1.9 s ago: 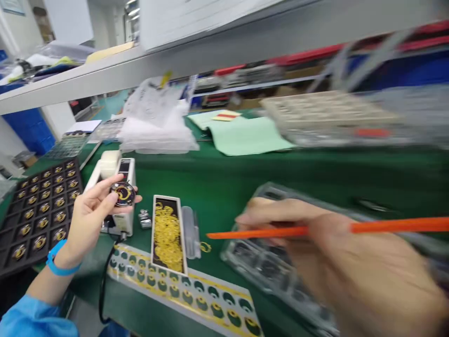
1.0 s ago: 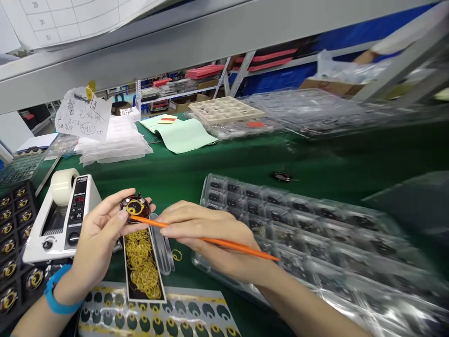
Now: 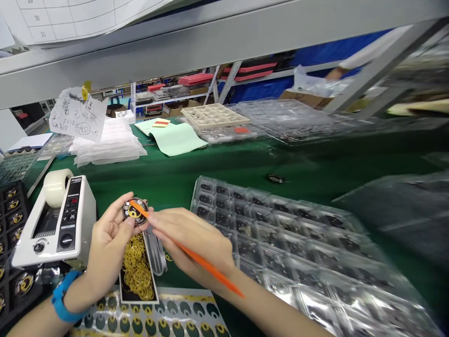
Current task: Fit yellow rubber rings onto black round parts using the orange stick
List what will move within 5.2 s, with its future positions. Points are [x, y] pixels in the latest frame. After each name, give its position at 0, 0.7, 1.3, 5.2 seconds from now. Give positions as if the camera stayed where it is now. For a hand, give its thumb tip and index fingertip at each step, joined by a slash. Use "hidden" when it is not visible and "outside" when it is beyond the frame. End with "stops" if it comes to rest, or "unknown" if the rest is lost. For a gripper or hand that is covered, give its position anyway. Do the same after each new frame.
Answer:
orange stick: [187, 249] [235, 212] [168, 253] [339, 211]
black round watch case with yellow ring: [135, 211] [133, 217] [137, 222] hidden
left hand: [137, 213]/[133, 193] [146, 214]/[137, 204] [147, 221]/[144, 212] unknown
right hand: [157, 227]/[144, 225] [194, 197]/[179, 198] [157, 224]/[148, 229] [341, 217]/[344, 209]

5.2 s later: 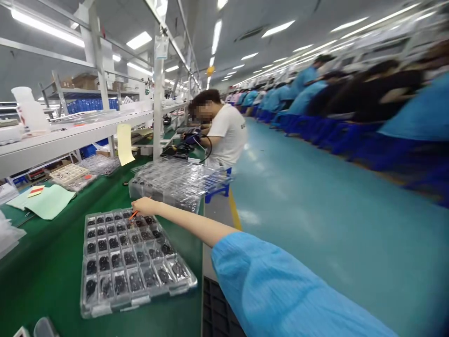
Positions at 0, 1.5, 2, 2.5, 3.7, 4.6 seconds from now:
orange stick: [133, 215] hidden hidden outside outside outside
black round back cover: [140, 221] hidden hidden outside outside outside

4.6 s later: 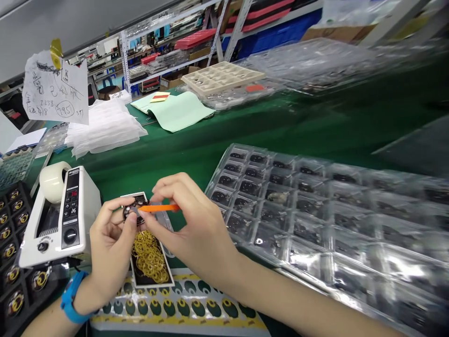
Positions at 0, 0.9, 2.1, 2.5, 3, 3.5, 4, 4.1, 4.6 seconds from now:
orange stick: [160, 208] [182, 263] [169, 245] [183, 217] [175, 252] [175, 232] [179, 234] [175, 239] [172, 232]
black round watch case with yellow ring: [133, 213] [129, 216] [133, 222] [133, 225] [124, 227] [126, 214] [127, 215] [128, 216] [131, 215]
black round back cover: [139, 215] [133, 217] [136, 223] [135, 225] [126, 226] [128, 212] [128, 213] stops
left hand: [137, 210]/[135, 202] [137, 214]/[128, 214] [139, 221]/[137, 210] [141, 217]/[130, 220] [136, 224]/[130, 228] [141, 214]/[134, 209] [136, 213]/[137, 213] [132, 215]/[139, 214] [131, 216]/[138, 217]
right hand: [149, 205]/[152, 209] [154, 228]/[141, 232] [147, 221]/[137, 221] [148, 205]/[145, 211] [141, 220]/[151, 236] [142, 215]/[157, 227] [144, 218]/[156, 230] [143, 220]/[159, 228] [139, 217]/[159, 224]

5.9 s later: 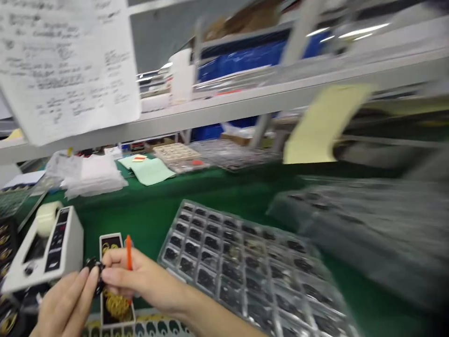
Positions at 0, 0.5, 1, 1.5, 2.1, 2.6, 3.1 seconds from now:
orange stick: [129, 262] [150, 242] [143, 233] [129, 227] [126, 230] [128, 232] [129, 232]
black round watch case with yellow ring: [95, 274] [122, 239] [115, 237] [111, 237] [111, 245] stops
black round back cover: [95, 274] [121, 238] [115, 236] [111, 237] [111, 245] stops
left hand: [80, 286]/[100, 277] [33, 321]/[50, 324] [44, 301]/[44, 315] [107, 243]/[102, 264] [108, 242]/[103, 262] [107, 244]/[105, 260] [99, 242]/[90, 250]
right hand: [98, 277]/[109, 278] [123, 239]/[138, 247] [117, 241]/[130, 247] [119, 233]/[127, 239] [116, 239]/[126, 247] [118, 240]/[129, 247] [120, 241]/[128, 249]

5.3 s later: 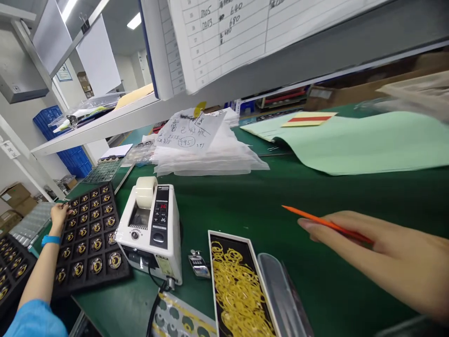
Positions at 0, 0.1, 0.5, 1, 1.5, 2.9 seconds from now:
orange stick: [327, 224] [342, 227] hidden [429, 294] [393, 291] hidden
black round watch case with yellow ring: hidden [76, 202] [207, 228] [219, 222] [226, 226] [235, 240]
left hand: [74, 200]/[71, 201] [81, 199]/[79, 197] [212, 218]/[211, 210] [226, 218]/[216, 205] [217, 219]/[221, 202] [263, 241]/[242, 221]

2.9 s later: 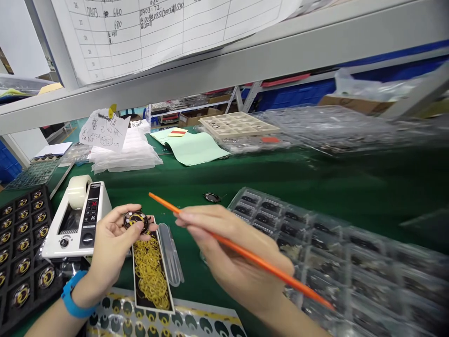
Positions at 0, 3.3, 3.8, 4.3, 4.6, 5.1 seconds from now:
orange stick: [239, 250] [211, 217] [153, 222] [183, 216] [178, 220] [194, 214]
black round watch case with yellow ring: [136, 223] [168, 235] [155, 226] [142, 217] [143, 218] [150, 224]
black round back cover: hidden hidden hidden [155, 217] [152, 221] [161, 224]
left hand: [149, 219]/[141, 207] [184, 248]/[173, 226] unknown
right hand: [185, 223]/[171, 223] [233, 223]/[226, 224] [150, 234]/[152, 225] [155, 216]/[158, 232] [152, 219]/[156, 235] [164, 220]/[169, 231]

